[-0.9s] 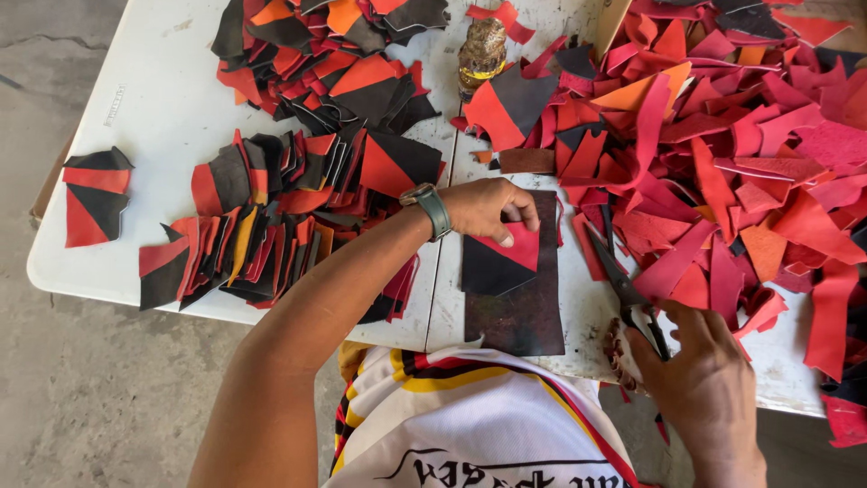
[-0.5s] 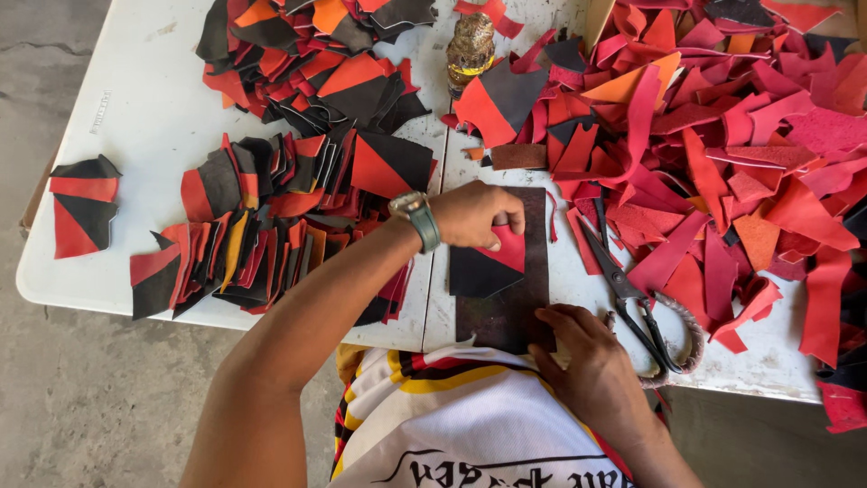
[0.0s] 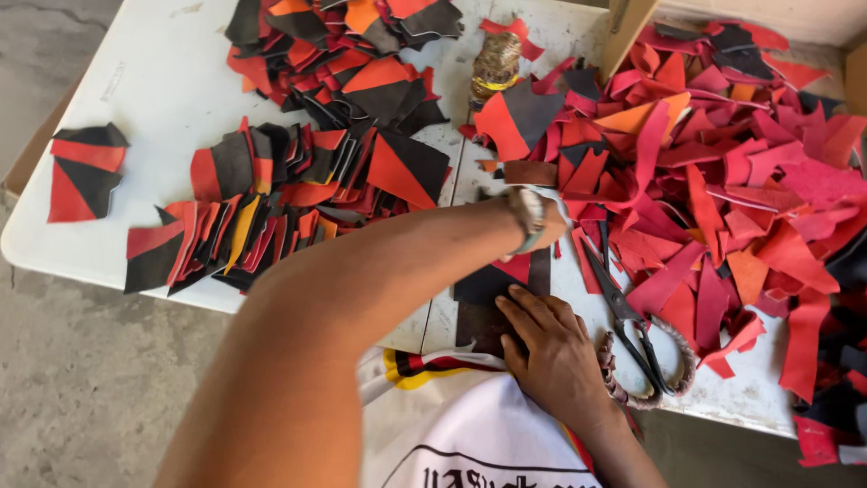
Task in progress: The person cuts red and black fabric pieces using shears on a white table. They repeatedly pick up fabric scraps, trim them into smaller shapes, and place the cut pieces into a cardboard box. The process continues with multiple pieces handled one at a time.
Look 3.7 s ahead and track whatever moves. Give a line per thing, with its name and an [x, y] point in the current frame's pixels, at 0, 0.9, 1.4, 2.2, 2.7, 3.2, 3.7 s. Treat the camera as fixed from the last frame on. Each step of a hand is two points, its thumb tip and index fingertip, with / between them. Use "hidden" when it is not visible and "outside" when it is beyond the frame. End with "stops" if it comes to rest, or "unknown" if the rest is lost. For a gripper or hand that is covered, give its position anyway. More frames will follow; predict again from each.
long pinkish-red fabric strip: [650, 146] [650, 146] [650, 146] [650, 146] [650, 146] [650, 146] [610, 136]
left hand: [517, 237]/[524, 228] [498, 290]/[514, 248] [490, 287]/[511, 254] [472, 263]/[504, 246] [478, 259]/[509, 244] [478, 262]/[509, 244] [488, 276]/[507, 244]
right hand: [507, 341]/[506, 296] [582, 338]/[591, 309] [516, 373]/[525, 338] [511, 366]/[522, 330] [520, 367]/[533, 326] [610, 274]/[615, 265] [574, 184]/[595, 171]

